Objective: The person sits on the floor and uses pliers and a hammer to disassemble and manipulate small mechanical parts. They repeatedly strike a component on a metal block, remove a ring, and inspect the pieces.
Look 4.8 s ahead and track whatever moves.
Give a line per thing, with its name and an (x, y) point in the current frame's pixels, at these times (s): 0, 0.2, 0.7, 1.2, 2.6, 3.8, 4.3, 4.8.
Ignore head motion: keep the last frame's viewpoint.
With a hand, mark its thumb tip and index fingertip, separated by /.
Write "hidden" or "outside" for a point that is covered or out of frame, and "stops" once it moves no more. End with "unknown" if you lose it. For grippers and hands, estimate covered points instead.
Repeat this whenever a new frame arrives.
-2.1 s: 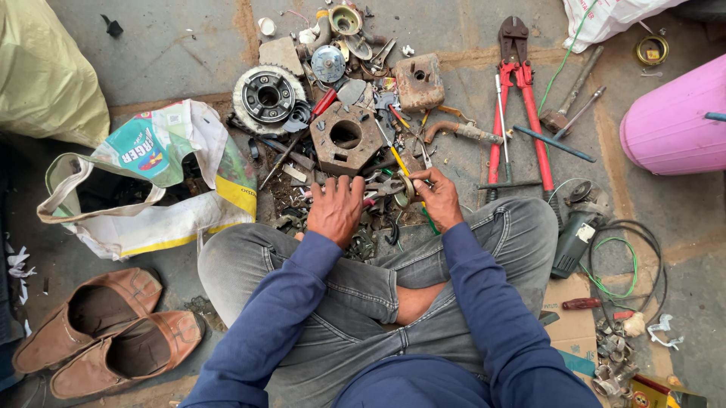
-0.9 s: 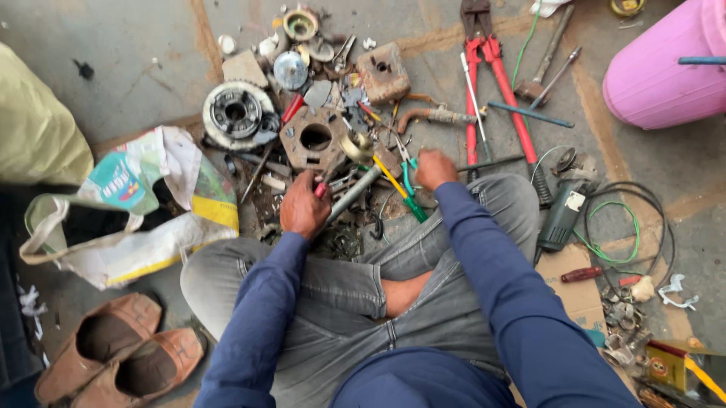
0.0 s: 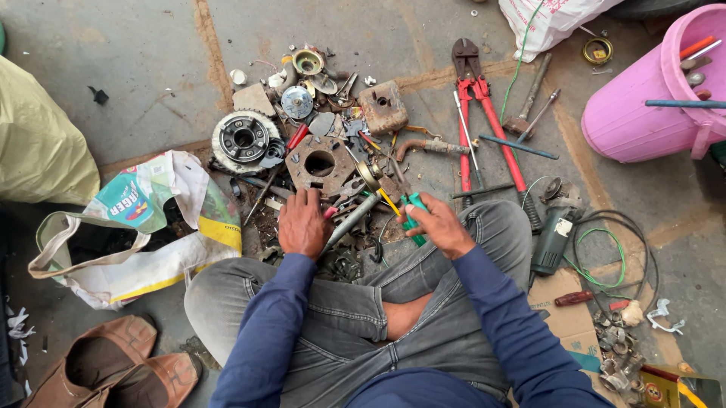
red-handled pliers: (344, 202) (344, 204) (341, 205) (342, 205) (368, 238) (354, 228) (365, 259) (356, 229)
teal-handled pliers: (410, 198) (403, 204) (397, 208) (399, 209) (435, 197) (417, 223) (439, 197) (424, 205)
round brass motor housing: (369, 175) (371, 177) (371, 179) (370, 181) (401, 216) (392, 207) (397, 240) (382, 197)
left hand: (334, 212)/(316, 199) (336, 212)/(316, 200) (322, 213)/(315, 201) (317, 209)/(314, 200) (364, 252)/(363, 237) (346, 238)/(340, 220) (367, 275)/(366, 260) (359, 242)/(356, 229)
right hand: (408, 207)/(401, 210) (402, 214)/(403, 219) (400, 217)/(409, 224) (401, 218)/(414, 224) (457, 198)/(447, 180) (443, 232)/(436, 210) (447, 175)/(442, 175) (425, 213)/(417, 205)

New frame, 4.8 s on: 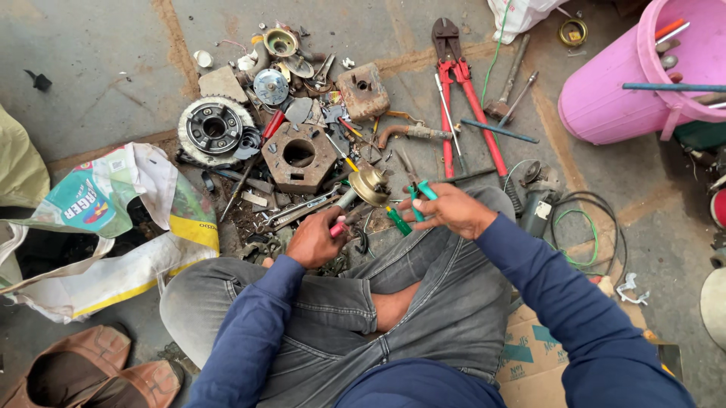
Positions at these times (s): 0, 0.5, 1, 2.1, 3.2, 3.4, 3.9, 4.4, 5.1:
red-handled pliers: (344, 220) (336, 208) (334, 209) (329, 205) (326, 223) (324, 232) (319, 253) stops
teal-handled pliers: (417, 193) (402, 177) (393, 172) stops
round brass motor housing: (369, 185) (351, 172) (352, 170) (351, 163) (355, 115) (327, 139) (298, 154) (299, 148) (295, 146)
yellow screwdriver with green handle: (382, 202) (382, 202) (382, 202) (382, 202) (382, 202) (382, 202) (369, 178) (363, 168) (361, 150)
left hand: (347, 234)/(343, 220) (339, 232)/(327, 214) (335, 234)/(323, 217) (333, 231)/(326, 213) (321, 232)/(309, 230) (329, 238)/(313, 228) (326, 240)/(298, 222) (304, 167)/(286, 128) (303, 162)/(290, 135)
right hand: (415, 201)/(405, 192) (402, 189)/(412, 182) (352, 182)/(353, 172) (351, 177)/(347, 154) (346, 140)/(352, 107) (325, 162)/(327, 123) (341, 172)/(330, 142) (377, 199)/(386, 191) (353, 197)/(360, 198)

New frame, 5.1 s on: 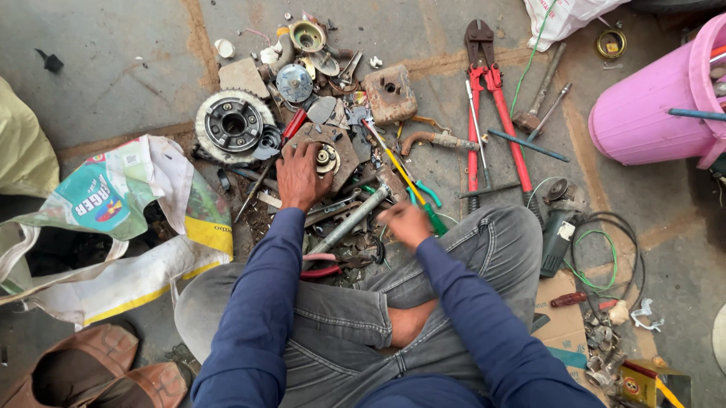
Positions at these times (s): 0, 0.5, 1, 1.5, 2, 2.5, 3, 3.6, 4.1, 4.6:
round brass motor housing: (324, 159) (324, 157) (324, 155) (321, 154) (316, 154) (317, 152) (314, 152) stops
metal-handled hammer: (354, 219) (356, 221) (391, 219) (391, 195) (336, 163) (347, 160) (336, 164) (353, 155) (343, 159) (344, 161)
left hand: (330, 175)/(319, 147) (328, 174)/(318, 141) (327, 173)/(315, 141) (328, 170)/(305, 137) (324, 164)/(296, 128) (323, 162)/(294, 128) (332, 164)/(294, 127) (331, 162)/(294, 133) stops
right hand: (379, 215)/(385, 214) (347, 207)/(353, 215) (381, 207)/(383, 204) (381, 216)/(399, 177) (352, 204)/(347, 157) (357, 198)/(355, 151) (354, 204)/(344, 161) (365, 179)/(363, 140) (353, 184)/(350, 147) (358, 186)/(351, 148)

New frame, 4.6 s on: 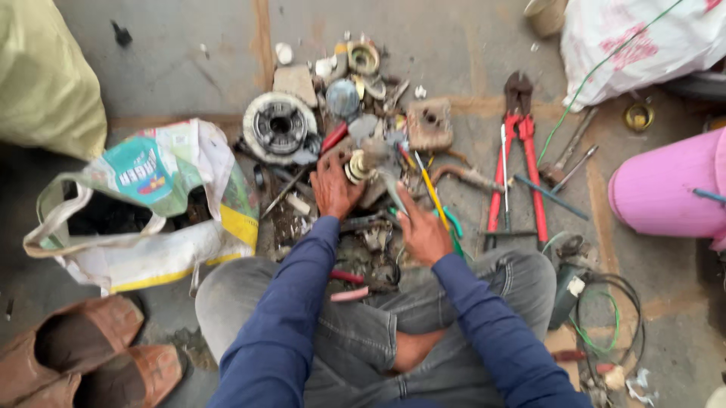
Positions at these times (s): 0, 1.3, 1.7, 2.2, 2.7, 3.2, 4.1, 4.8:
round brass motor housing: (357, 167) (376, 175) (371, 164) (392, 202) (408, 212) (398, 208) (378, 214) (406, 251)
metal-handled hammer: (391, 187) (419, 289) (412, 292) (404, 304) stops
small dark rotor with copper windings: hidden hidden hidden (381, 190) (399, 200) (394, 197) (413, 220) (413, 227)
left hand: (368, 181)/(343, 150) (381, 185)/(363, 139) (370, 145)/(372, 142) (357, 183)/(378, 181) (377, 201)/(392, 178) (379, 201)/(390, 173) (375, 215)/(367, 186) (412, 248)/(414, 213)
right hand: (398, 212)/(400, 175) (420, 287)/(420, 265) (406, 289)/(410, 268) (403, 297)/(415, 276) (412, 207)/(417, 197) (400, 199)/(405, 197) (433, 212)/(417, 207) (419, 225)/(419, 216)

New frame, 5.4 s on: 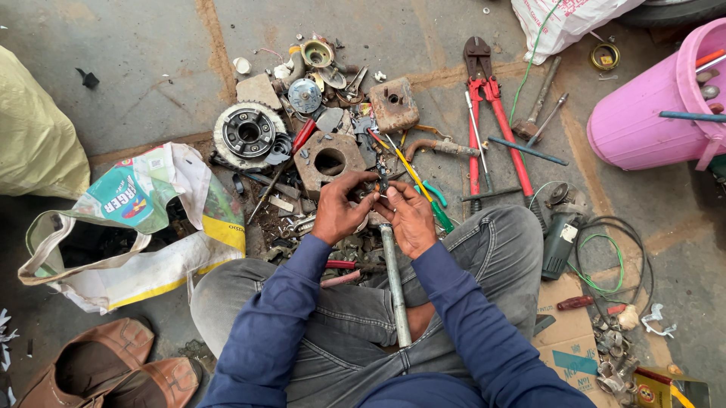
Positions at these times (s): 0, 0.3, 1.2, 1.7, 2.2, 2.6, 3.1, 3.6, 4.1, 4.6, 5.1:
small dark rotor with copper windings: (378, 188) (375, 187) (348, 172) (347, 171) (349, 171) (347, 171) (352, 177) (352, 182) (359, 180) stops
left hand: (375, 194)/(374, 175) (372, 190)/(371, 175) (341, 176)/(344, 160) (334, 172)/(343, 160) (336, 171)/(344, 161) (332, 169)/(341, 162) (346, 182)/(349, 167) (348, 193)/(349, 161) (360, 191)/(358, 168) (360, 186)/(354, 170) (354, 186)/(354, 172)
right hand: (393, 191)/(387, 187) (389, 191)/(383, 188) (357, 171)/(359, 158) (358, 165)/(360, 168) (363, 167)/(363, 170) (354, 176)/(355, 174) (368, 170)/(366, 155) (375, 184)/(372, 173) (368, 191)/(372, 171) (369, 184)/(368, 175) (370, 185)/(366, 174)

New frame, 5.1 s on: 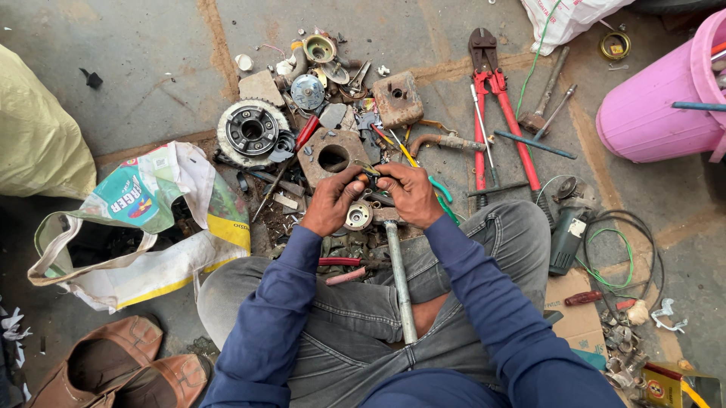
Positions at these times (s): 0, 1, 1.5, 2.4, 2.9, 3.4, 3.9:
small dark rotor with copper windings: (366, 178) (366, 177) (362, 176) (355, 190) (352, 203) (357, 202) (365, 198)
left hand: (362, 183)/(362, 169) (370, 192)/(362, 168) (359, 180)/(359, 167) (356, 200)/(345, 181) (352, 201)/(343, 190) (356, 199)/(352, 185) (364, 203)/(369, 187)
right hand: (378, 182)/(373, 171) (377, 175)/(371, 181) (377, 172)/(375, 174) (369, 210)/(355, 177) (363, 211)/(361, 200) (369, 204)/(368, 200) (373, 199)/(374, 198)

